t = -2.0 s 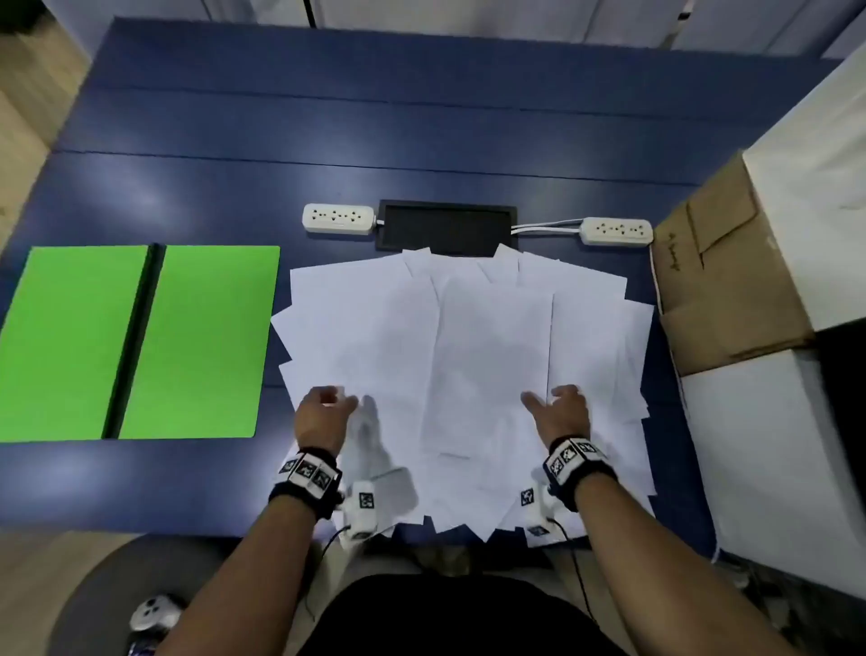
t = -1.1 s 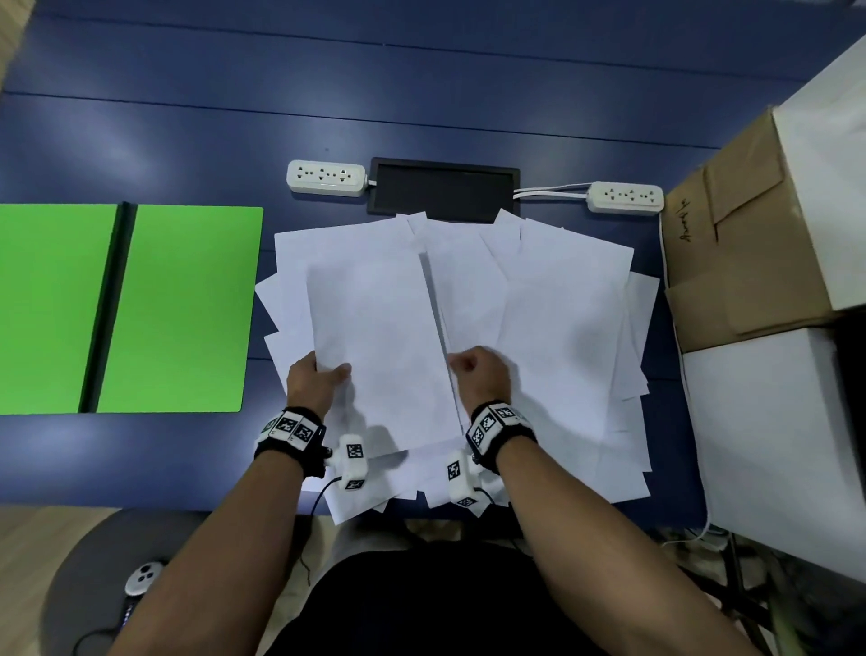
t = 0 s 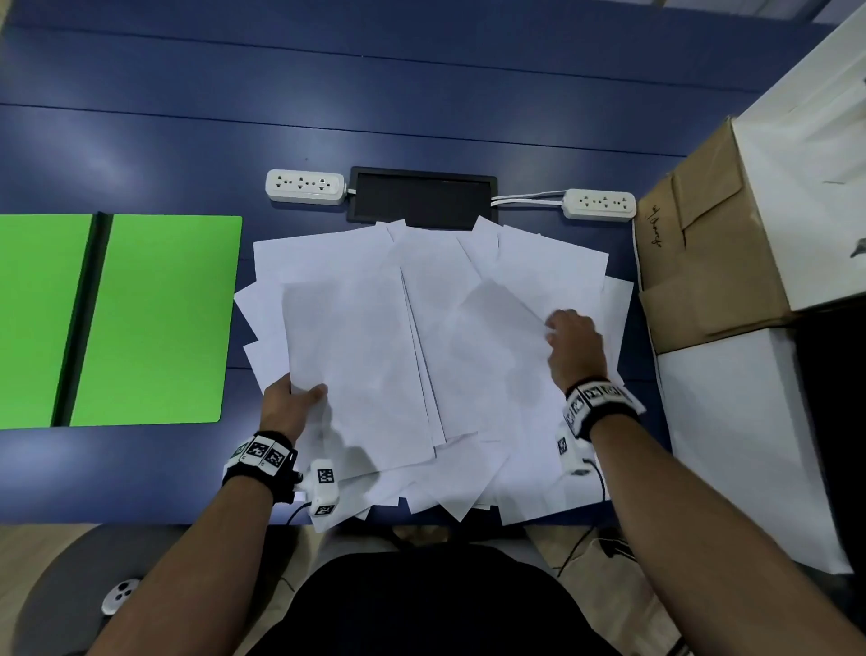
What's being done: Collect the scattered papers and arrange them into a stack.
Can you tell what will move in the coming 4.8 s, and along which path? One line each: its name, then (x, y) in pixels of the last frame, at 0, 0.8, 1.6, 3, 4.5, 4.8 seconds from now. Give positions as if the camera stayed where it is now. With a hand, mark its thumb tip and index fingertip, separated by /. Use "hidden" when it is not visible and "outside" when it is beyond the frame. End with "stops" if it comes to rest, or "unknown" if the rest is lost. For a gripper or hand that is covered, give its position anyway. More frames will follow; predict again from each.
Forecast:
left hand: (321, 389)/(317, 381) (320, 389)/(315, 382) (318, 395)/(312, 383) (308, 399)/(307, 388) stops
right hand: (562, 343)/(550, 333) (543, 334)/(536, 334) (516, 323)/(526, 316) (562, 377)/(596, 361) (577, 410)/(587, 394) (570, 409)/(583, 393)

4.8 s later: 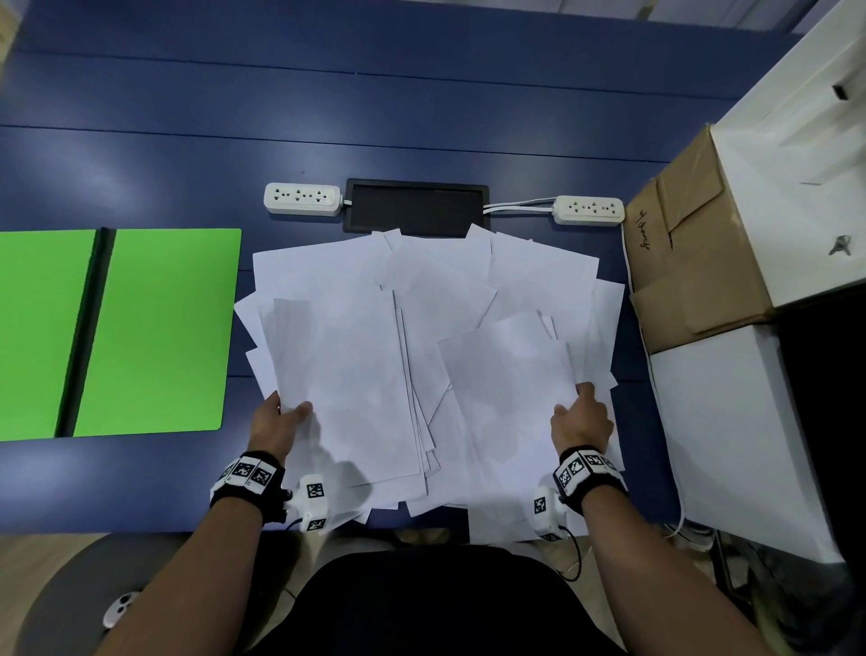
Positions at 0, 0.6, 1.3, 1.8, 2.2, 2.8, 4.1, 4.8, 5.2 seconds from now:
right hand: (565, 409)/(578, 393) (562, 337)/(563, 328) (400, 369)/(397, 368) (473, 357)/(471, 351) (509, 385)/(517, 379) (547, 375)/(550, 368) (520, 337)/(531, 323) (423, 366)/(439, 347) (440, 367)/(445, 372)

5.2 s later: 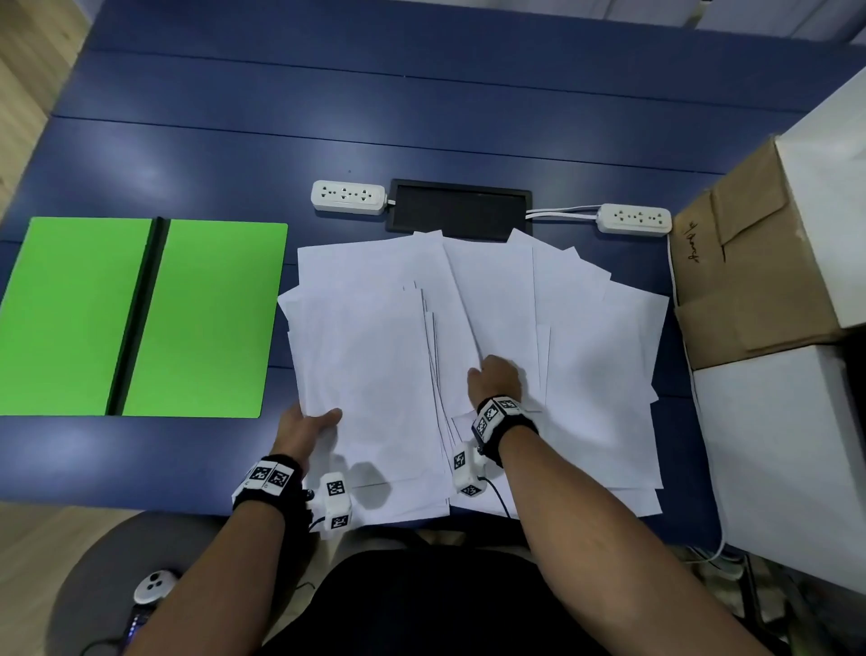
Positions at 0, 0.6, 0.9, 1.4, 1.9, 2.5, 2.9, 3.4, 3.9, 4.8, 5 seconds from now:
stack of white paper sheets: (372, 391) (370, 391) (370, 391) (369, 392) (357, 395) (375, 397) (375, 393) (372, 394) (380, 391) (346, 390) (393, 380)
left hand: (339, 416)/(332, 402) (339, 417)/(334, 404) (339, 416)/(333, 399) (340, 416)/(333, 404) (341, 401)/(340, 397) (339, 408)/(337, 400) (338, 410)/(337, 399) (334, 409)/(334, 400) (341, 407)/(340, 395) (336, 381)/(337, 388) (312, 361)/(341, 380)
right hand: (477, 371)/(481, 375) (502, 359)/(535, 350) (540, 366)/(540, 356) (557, 355)/(559, 350) (521, 317)/(530, 331) (446, 367)/(455, 354) (461, 364)/(462, 364) (474, 361)/(503, 353) (469, 380)/(472, 365) (512, 323)/(512, 319) (460, 376)/(463, 354)

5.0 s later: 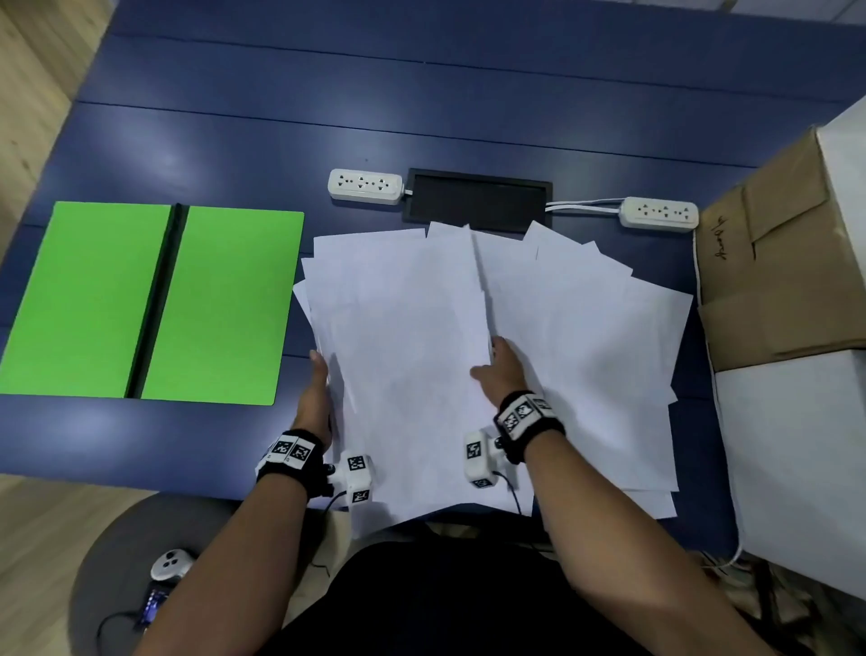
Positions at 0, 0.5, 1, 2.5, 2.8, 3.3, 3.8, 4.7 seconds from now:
stack of white paper sheets: (406, 372) (392, 373) (399, 368) (376, 371) (384, 375) stops
bunch of loose white paper sheets: (591, 375) (591, 375) (591, 375) (591, 375) (591, 375) (623, 377) (609, 366) (591, 375)
left hand: (326, 351)/(354, 370) (356, 378)/(343, 378) (362, 367)/(352, 370) (362, 378)/(352, 374) stops
right hand: (474, 370)/(478, 348) (461, 374)/(457, 364) (458, 377)/(456, 378) (427, 371)/(437, 349) (571, 367)/(580, 359) (638, 396)/(656, 390) (628, 352)/(639, 344) (602, 400)/(607, 392)

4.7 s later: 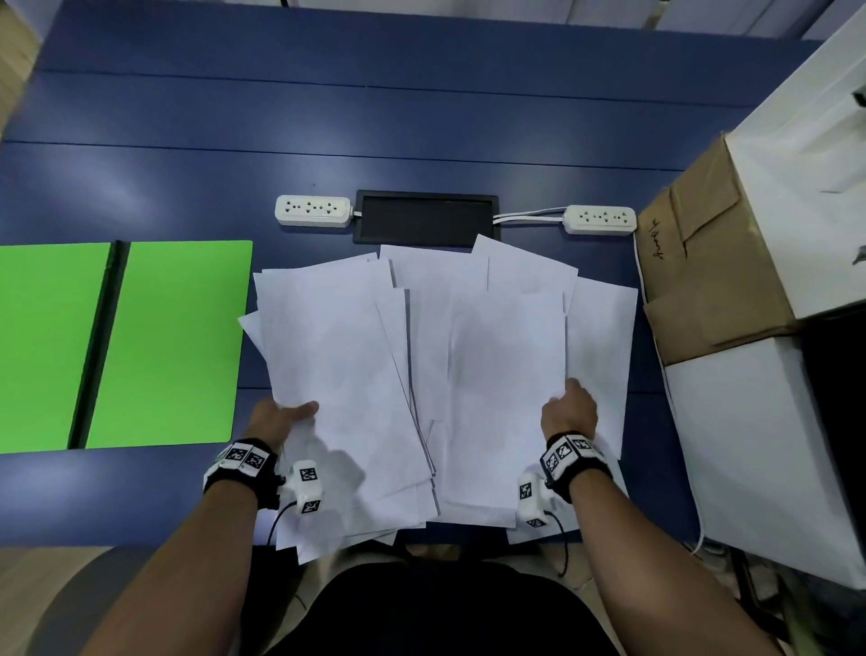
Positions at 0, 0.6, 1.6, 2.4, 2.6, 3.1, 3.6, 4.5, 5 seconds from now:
stack of white paper sheets: (345, 402) (346, 401) (345, 400) (346, 401) (346, 401) (346, 401) (347, 401) (347, 402) (322, 408)
bunch of loose white paper sheets: (507, 392) (489, 392) (555, 393) (632, 294) (548, 332) (506, 347) (485, 356) (568, 302) (397, 346)
left hand: (317, 410)/(311, 405) (316, 409)/(310, 400) (317, 408)/(312, 404) (315, 406)/(308, 402) (315, 405)/(310, 402) (316, 407)/(308, 402) (315, 407)/(307, 400) (318, 411)/(310, 405) (266, 366)/(292, 388)
right hand: (560, 403)/(565, 395) (524, 389)/(537, 384) (607, 397)/(621, 398) (699, 314)/(712, 326) (584, 332)/(602, 338) (551, 349)/(558, 352) (532, 353)/(542, 345) (609, 312)/(618, 315) (449, 350)/(454, 329)

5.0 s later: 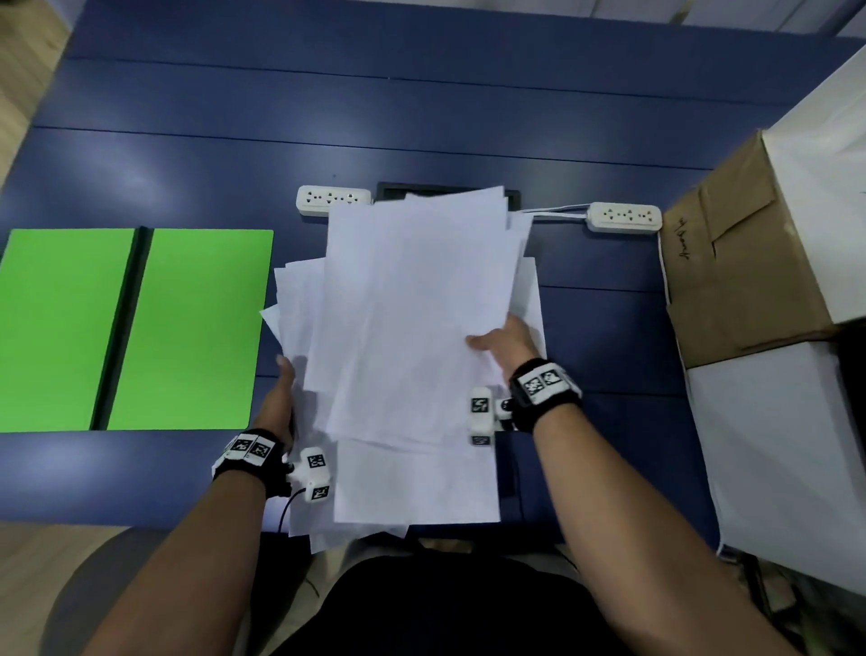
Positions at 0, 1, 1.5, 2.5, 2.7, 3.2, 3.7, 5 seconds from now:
stack of white paper sheets: (338, 399) (373, 394) (379, 393) (404, 383) (401, 386) (402, 384) (411, 368) (363, 393)
left hand: (285, 355)/(308, 378) (337, 397)/(328, 396) (340, 399)/(334, 392) (376, 379)/(360, 379) (364, 374)/(342, 391) (376, 390)/(362, 392) (379, 391)/(362, 398) (344, 414)/(337, 407)
right hand: (468, 345)/(473, 324) (444, 370)/(453, 361) (450, 362)/(457, 364) (471, 373)/(472, 366) (474, 366)/(477, 374) (477, 356)/(474, 346) (487, 341)/(491, 344) (578, 234)/(578, 238)

